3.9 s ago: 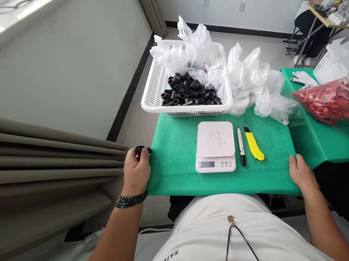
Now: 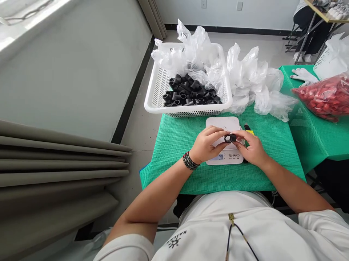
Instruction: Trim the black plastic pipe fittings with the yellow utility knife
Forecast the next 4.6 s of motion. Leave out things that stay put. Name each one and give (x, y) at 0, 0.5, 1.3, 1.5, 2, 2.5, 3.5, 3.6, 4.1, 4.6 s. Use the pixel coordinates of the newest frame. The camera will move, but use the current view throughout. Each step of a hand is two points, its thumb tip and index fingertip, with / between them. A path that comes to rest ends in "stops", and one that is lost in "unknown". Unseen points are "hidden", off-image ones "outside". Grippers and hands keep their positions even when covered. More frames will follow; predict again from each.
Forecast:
right hand: (232, 141)/(229, 134) (233, 142)/(229, 134) (234, 146)/(232, 144) (234, 144)/(231, 139) (233, 143)/(230, 138) (232, 146)/(230, 139) (232, 143)/(231, 137) stops

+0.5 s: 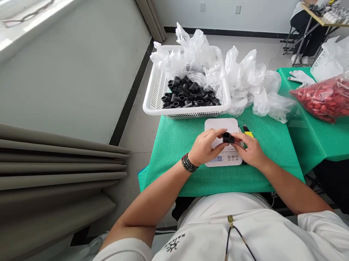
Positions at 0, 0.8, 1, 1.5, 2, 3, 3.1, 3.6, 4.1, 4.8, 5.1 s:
left hand: (227, 144)/(228, 130) (228, 148)/(231, 139) (229, 149)/(229, 140) (229, 149)/(230, 140) (230, 150)/(230, 141) (225, 145)/(226, 139) (226, 146)/(226, 139) (228, 145)/(226, 139) (226, 144)/(226, 130) stops
right hand: (232, 144)/(228, 136) (233, 147)/(231, 145) (233, 146)/(230, 140) (232, 145)/(229, 140) (231, 147)/(229, 141) (231, 145)/(230, 138) stops

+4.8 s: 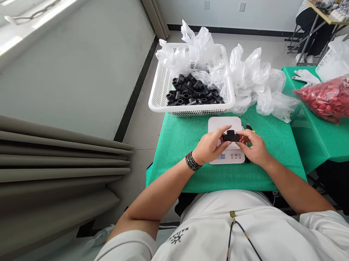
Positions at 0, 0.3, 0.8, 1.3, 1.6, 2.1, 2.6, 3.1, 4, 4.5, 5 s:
left hand: (230, 143)/(232, 127) (229, 142)/(230, 128) (230, 143)/(228, 136) (232, 144)/(228, 138) (231, 145)/(231, 131) (230, 145)/(233, 136) (230, 146)/(233, 134) (233, 150)/(233, 130) (233, 151)/(233, 134) (229, 142)/(234, 133) (227, 140)/(230, 133)

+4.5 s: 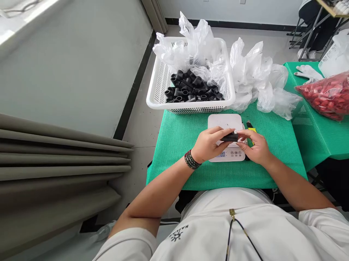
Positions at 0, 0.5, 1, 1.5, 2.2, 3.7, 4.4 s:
right hand: (235, 143)/(233, 133) (234, 145)/(231, 132) (234, 149)/(230, 137) (235, 151)/(230, 136) (235, 144)/(232, 132) (242, 142)/(239, 132) (238, 143)/(233, 135)

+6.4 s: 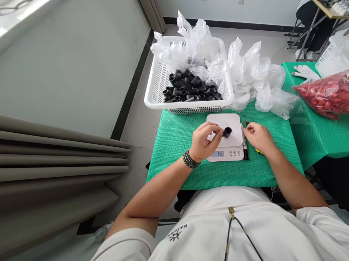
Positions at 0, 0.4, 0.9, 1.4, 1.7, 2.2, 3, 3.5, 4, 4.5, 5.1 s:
yellow utility knife: (253, 138) (253, 138) (253, 138) (250, 130) (251, 133) (265, 133) (262, 131) (264, 131) (259, 134) (256, 135) (258, 138)
left hand: (221, 130)/(221, 134) (221, 130)/(220, 134) (220, 130)/(221, 133) (221, 130)/(221, 134) (221, 130)/(221, 134) (229, 135)/(228, 126) (227, 137)/(228, 131) (225, 135)/(227, 125) (227, 137)/(229, 130) (228, 139)/(229, 132) (228, 136)/(226, 127)
right hand: (243, 130)/(248, 135) (245, 130)/(253, 133) (248, 132)/(254, 131) (252, 120)/(260, 126) (252, 117)/(259, 118) (251, 126)/(249, 122) (248, 129)/(248, 126) (248, 128)/(251, 125) (244, 132)/(246, 129) (244, 135)/(244, 132) (244, 137)/(245, 133)

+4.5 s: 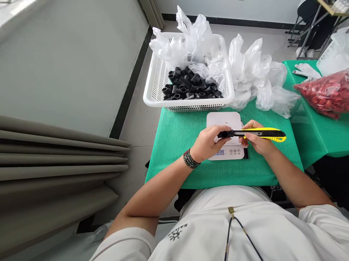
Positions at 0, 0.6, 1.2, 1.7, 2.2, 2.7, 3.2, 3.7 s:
black plastic tee pipe fitting: (225, 134) (222, 132) (222, 131) (222, 131) (223, 131) (222, 131) (222, 130) (219, 130)
left hand: (229, 138)/(230, 131) (228, 135)/(227, 126) (228, 135)/(226, 126) (228, 135)/(226, 126) (227, 134)/(224, 127) (226, 134)/(224, 128) (226, 134)/(223, 127) (224, 135)/(221, 127)

